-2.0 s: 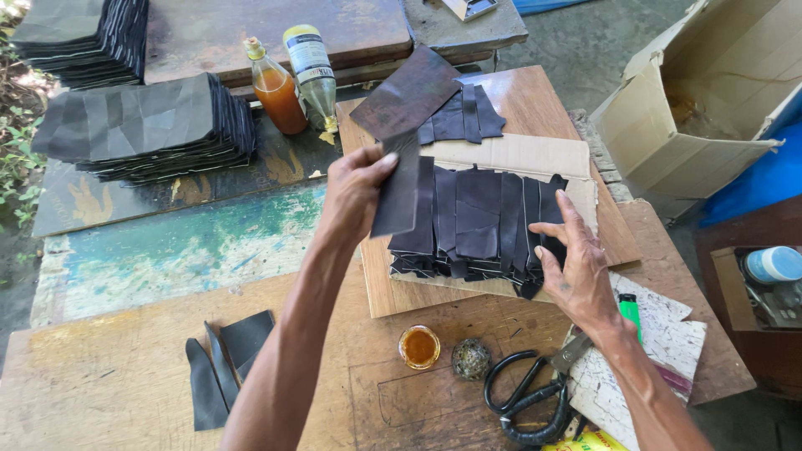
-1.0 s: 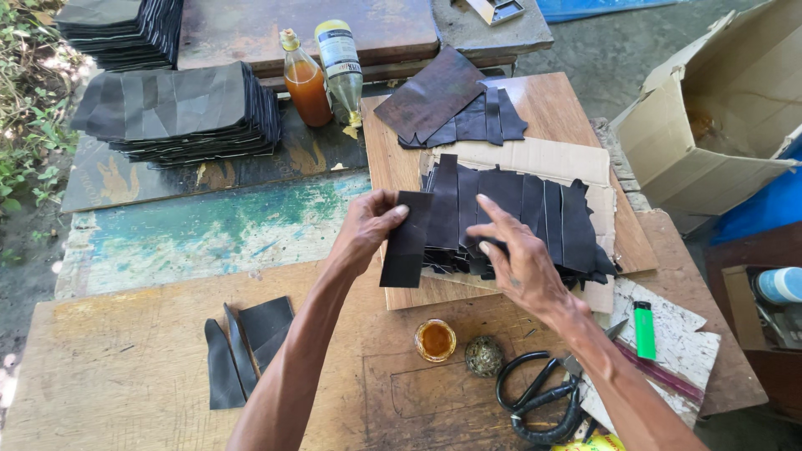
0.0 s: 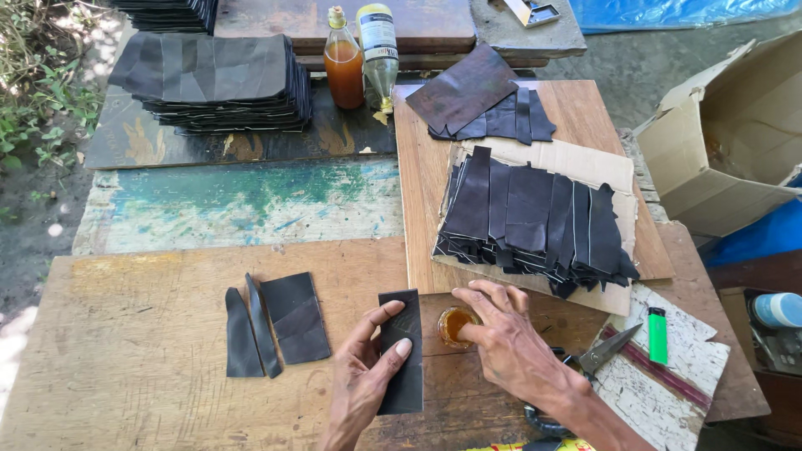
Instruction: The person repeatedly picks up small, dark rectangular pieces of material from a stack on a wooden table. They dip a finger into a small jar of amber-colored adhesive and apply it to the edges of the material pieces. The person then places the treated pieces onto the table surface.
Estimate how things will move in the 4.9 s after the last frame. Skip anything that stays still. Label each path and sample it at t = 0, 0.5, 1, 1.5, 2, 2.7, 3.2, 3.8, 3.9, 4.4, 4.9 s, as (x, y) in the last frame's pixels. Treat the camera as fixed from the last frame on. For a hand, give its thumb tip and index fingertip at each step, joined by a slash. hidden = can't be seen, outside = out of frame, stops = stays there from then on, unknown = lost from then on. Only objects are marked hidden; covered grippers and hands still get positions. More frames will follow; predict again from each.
wide dark rectangular leather piece: (401, 352) (438, 350) (440, 347) (434, 330) (429, 323) (427, 313) (424, 304) (418, 297) (413, 295) (425, 310) (440, 343)
left hand: (408, 344)/(399, 306) (450, 363)/(435, 292) (452, 360)/(436, 288) (443, 341)/(424, 275) (442, 334)/(420, 269) (443, 334)/(410, 262) (451, 336)/(400, 255) (445, 323)/(390, 251) (439, 319)/(386, 251) (440, 339)/(409, 258) (436, 382)/(444, 285)
right hand: (487, 339)/(468, 339) (468, 336)/(470, 285) (475, 342)/(467, 292) (475, 360)/(468, 326) (466, 377)/(457, 334) (510, 362)/(492, 325) (479, 364)/(465, 314) (480, 373)/(462, 322) (477, 380)/(460, 329) (483, 378)/(457, 326) (468, 333)/(465, 280)

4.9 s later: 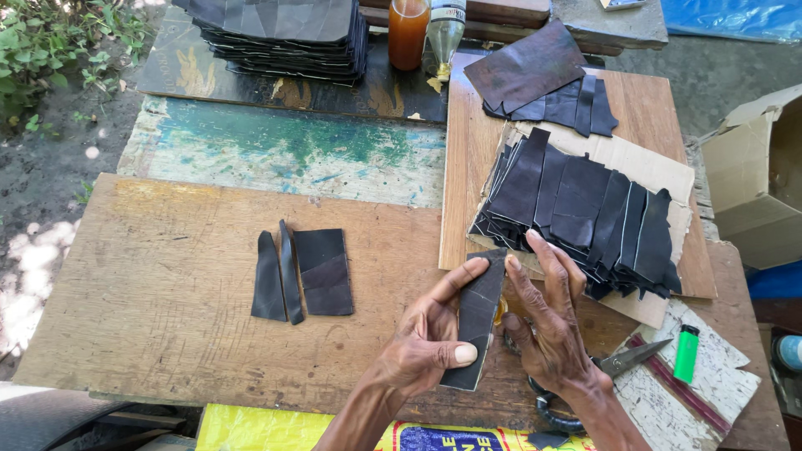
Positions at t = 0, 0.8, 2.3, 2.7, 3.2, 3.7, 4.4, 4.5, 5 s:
wide dark rectangular leather piece: (476, 319) (476, 311) (396, 305) (427, 312) (442, 326) (464, 336) (466, 332) (469, 334) (464, 322)
left hand: (472, 356)/(484, 264) (486, 350)/(474, 256) (401, 314)/(374, 247) (428, 294)/(384, 241) (448, 324)/(449, 282) (471, 350)/(469, 279) (470, 345)/(475, 276) (471, 350)/(478, 279) (469, 334)/(466, 267)
right hand: (504, 315)/(510, 261) (513, 320)/(504, 293) (526, 326)/(493, 311) (525, 328)/(492, 319) (519, 323)/(495, 317) (499, 322)/(499, 270) (507, 321)/(498, 274) (510, 317)/(501, 266) (502, 342)/(497, 302)

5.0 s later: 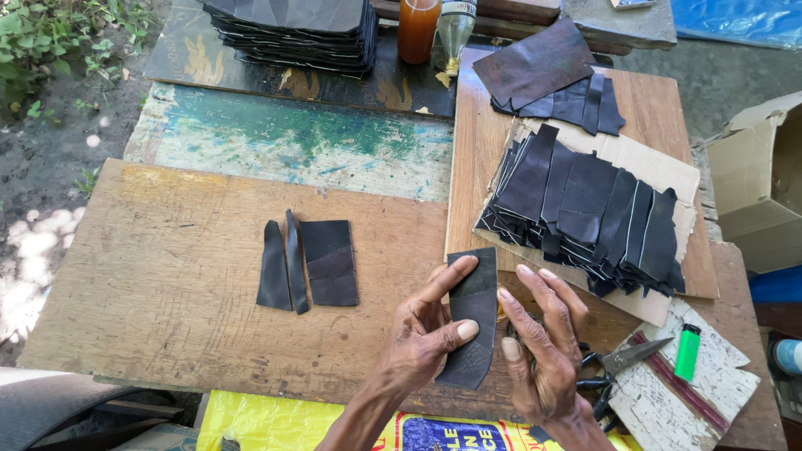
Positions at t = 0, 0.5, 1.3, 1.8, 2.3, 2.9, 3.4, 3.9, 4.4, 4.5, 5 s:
wide dark rectangular leather piece: (471, 317) (452, 305) (455, 300) (475, 313) (467, 303) (471, 296) (469, 288) (467, 281) (455, 267) stops
left hand: (476, 329)/(474, 261) (460, 320)/(448, 253) (457, 322)/(455, 256) (477, 335)/(479, 265) (472, 325)/(468, 255) (486, 331)/(471, 246) (486, 327)/(467, 236) (491, 329)/(461, 228) (487, 320)/(438, 215) (485, 314)/(430, 213) (484, 318)/(435, 219)
right hand: (509, 338)/(505, 298) (521, 325)/(491, 308) (519, 331)/(495, 316) (509, 319)/(511, 254) (498, 331)/(495, 285) (504, 350)/(500, 274) (493, 351)/(497, 282) (503, 345)/(497, 281) (504, 336)/(494, 296) (509, 334)/(493, 306) (512, 327)/(494, 300)

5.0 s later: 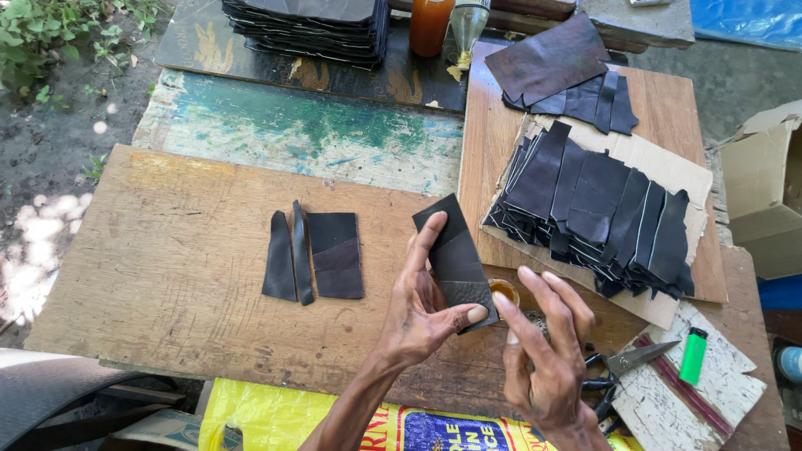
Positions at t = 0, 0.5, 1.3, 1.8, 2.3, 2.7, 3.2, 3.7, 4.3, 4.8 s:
wide dark rectangular leather piece: (456, 263) (455, 262) (396, 185) (428, 257) (387, 255) (381, 254) (383, 254) (386, 249) stops
left hand: (488, 315)/(441, 214) (487, 310)/(437, 211) (362, 224)/(434, 170) (398, 252)/(438, 172) (370, 223)/(412, 180) (369, 218)/(409, 185) (361, 217)/(401, 177) (361, 246)/(367, 233) (574, 197)/(586, 179) (656, 214)/(687, 157)
right hand: (516, 326)/(499, 297) (496, 349)/(488, 280) (530, 331)/(504, 311) (530, 326)/(504, 311) (530, 328)/(501, 310) (527, 325)/(500, 309) (526, 324)/(500, 314) (510, 323)/(508, 305) (555, 320)/(560, 310) (679, 243)/(751, 196)

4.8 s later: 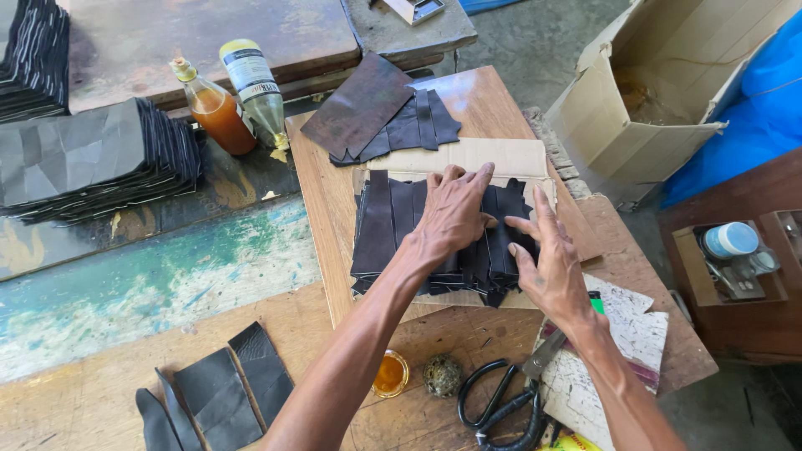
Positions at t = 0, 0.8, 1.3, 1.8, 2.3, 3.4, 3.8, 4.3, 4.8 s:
narrow dark leather strip: (481, 248) (481, 248) (480, 257) (460, 214) (326, 290) (304, 374) (335, 378) (337, 387) (346, 427)
left hand: (490, 223)/(488, 163) (485, 224)/(496, 166) (481, 226)/(515, 174) (452, 176)/(438, 140) (321, 261)/(325, 234) (300, 382)/(281, 329) (328, 394)/(314, 347) (329, 405)/(318, 359) outside/(326, 365)
right hand: (514, 248)/(543, 186) (512, 248)/(539, 187) (510, 249)/(540, 185) (506, 248)/(528, 190) (454, 281)/(452, 229) (409, 386)/(378, 393) (411, 408)/(377, 401) (421, 388)/(385, 384) (370, 412)/(335, 361)

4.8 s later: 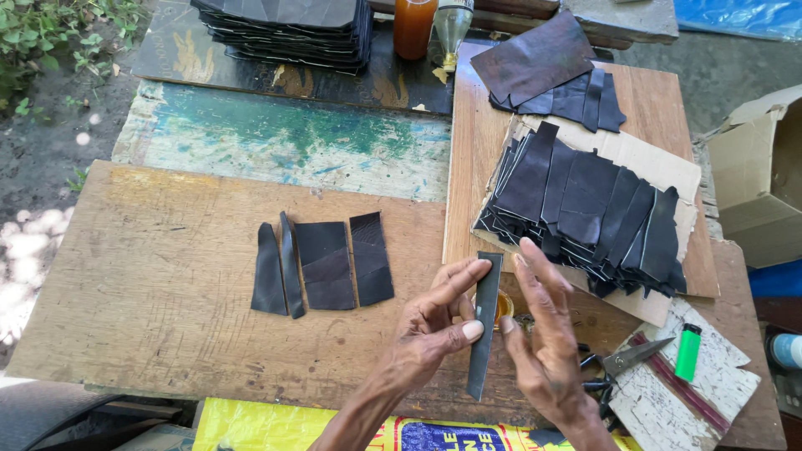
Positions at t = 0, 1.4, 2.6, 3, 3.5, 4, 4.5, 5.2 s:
narrow dark leather strip: (484, 326) (487, 320) (489, 315) (487, 285) (485, 285) (488, 281) (491, 279) (475, 262)
left hand: (479, 335)/(485, 268) (487, 325)/(487, 257) (488, 323)/(485, 254) (490, 312)/(477, 244) (490, 312)/(476, 242) (491, 308)/(476, 240) (494, 308)/(480, 238) (485, 292)/(462, 223)
right hand: (510, 322)/(517, 263) (514, 318)/(505, 283) (532, 337)/(502, 330) (522, 382)/(501, 279) (512, 382)/(497, 282) (511, 383)/(500, 283) (508, 373)/(511, 279) (497, 381)/(493, 292)

